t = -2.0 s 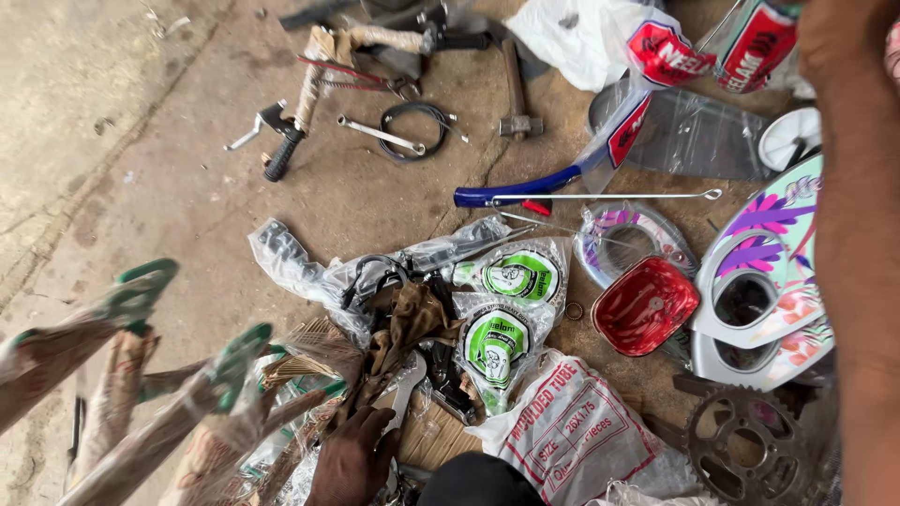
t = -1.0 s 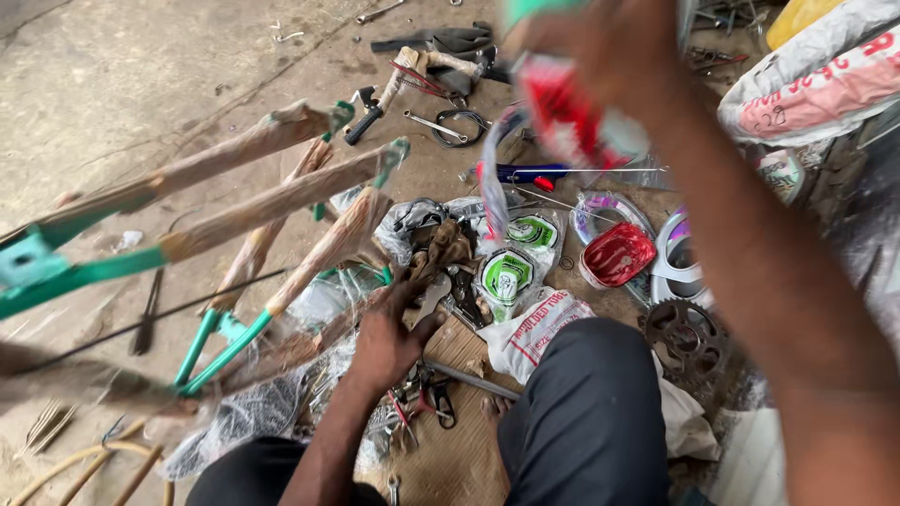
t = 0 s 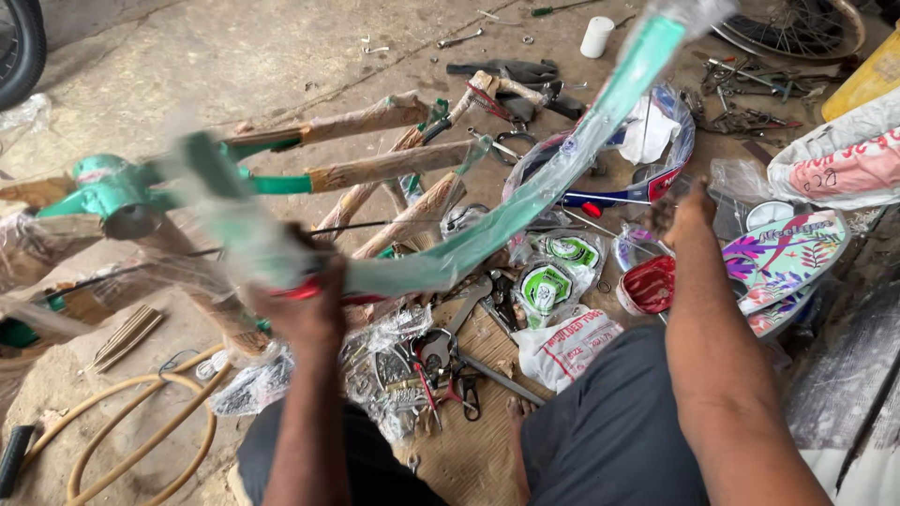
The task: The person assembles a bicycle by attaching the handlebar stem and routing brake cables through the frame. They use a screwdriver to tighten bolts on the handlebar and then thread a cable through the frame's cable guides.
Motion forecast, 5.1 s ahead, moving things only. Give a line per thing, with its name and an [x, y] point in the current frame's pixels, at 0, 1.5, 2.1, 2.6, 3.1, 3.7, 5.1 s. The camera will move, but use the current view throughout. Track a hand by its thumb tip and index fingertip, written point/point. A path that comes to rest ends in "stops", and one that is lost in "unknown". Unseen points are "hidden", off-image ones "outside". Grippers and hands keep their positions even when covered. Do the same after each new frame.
teal and red plastic-wrapped mudguard: [457, 256] [428, 277] [484, 112] [416, 184] [441, 226] [325, 250] [335, 252]
left hand: [335, 254]/[285, 232] [314, 240]/[278, 206] [351, 1]/outside [335, 84]/[301, 39] unknown
right hand: [705, 165]/[667, 187] [642, 144]/[652, 105] [553, 132]/[554, 109] [441, 205]/[435, 194] [448, 291]/[447, 281] [346, 289]/[344, 277] [318, 453]/[334, 436]

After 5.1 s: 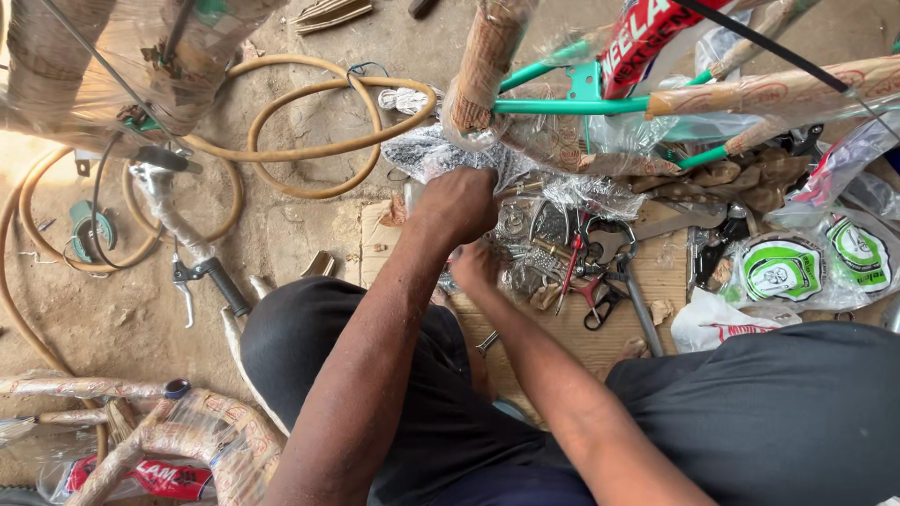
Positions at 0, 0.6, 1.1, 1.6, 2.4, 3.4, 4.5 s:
small metal bolt with nut: hidden hidden hidden hidden [656, 177] [673, 178] [686, 180]
left hand: [478, 202]/[482, 203] [488, 203]/[492, 204] [489, 206]/[492, 208] [515, 195]/[517, 189] [637, 177]/[649, 158] [667, 183]/[659, 183] [675, 179]/[673, 183]
right hand: [445, 240]/[463, 235] [486, 258]/[494, 233] [487, 245]/[492, 233] [466, 233]/[481, 201] [664, 193]/[681, 171] [678, 191]/[710, 153] [692, 198]/[699, 173]

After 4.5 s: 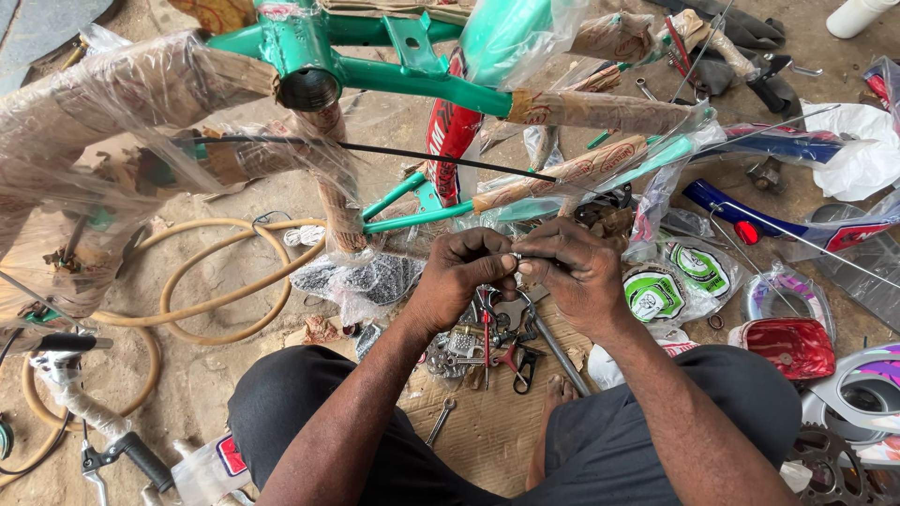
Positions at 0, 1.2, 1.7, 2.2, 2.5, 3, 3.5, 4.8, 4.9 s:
small metal bolt with nut: [515, 256] [506, 251] [502, 252] [502, 251] [499, 255] [496, 242] [470, 272] hidden hidden
left hand: [507, 257]/[510, 260] [495, 254]/[496, 260] [493, 253]/[494, 260] [491, 252]/[491, 258] [486, 252]/[487, 259] [488, 242]/[490, 254] [459, 221]/[483, 236] [455, 205]/[452, 208] [448, 180]/[432, 165]
right hand: [522, 268]/[519, 250] [518, 259]/[516, 251] [508, 261]/[509, 252] [510, 261]/[511, 247] [496, 271]/[497, 243] [507, 253]/[505, 236] [477, 284]/[482, 276] [526, 215]/[528, 210] [596, 146]/[596, 138]

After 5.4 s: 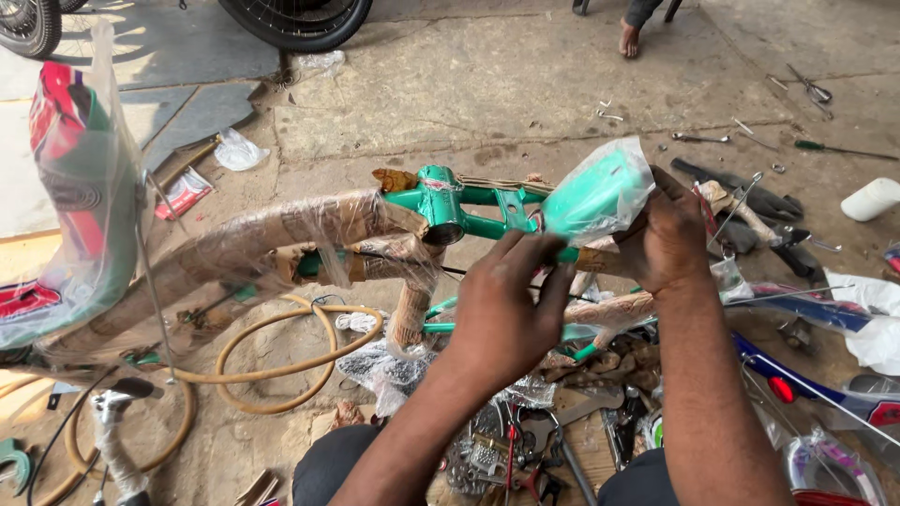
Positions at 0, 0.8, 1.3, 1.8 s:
teal and red plastic-wrapped mudguard: [562, 225] [587, 220] stops
left hand: [568, 260]/[558, 234] [595, 217]/[587, 188] [590, 223]/[583, 185] [585, 249]/[601, 174]
right hand: [641, 178]/[628, 165] [619, 196]/[597, 185] [610, 200]/[590, 186] [606, 198]/[592, 180]

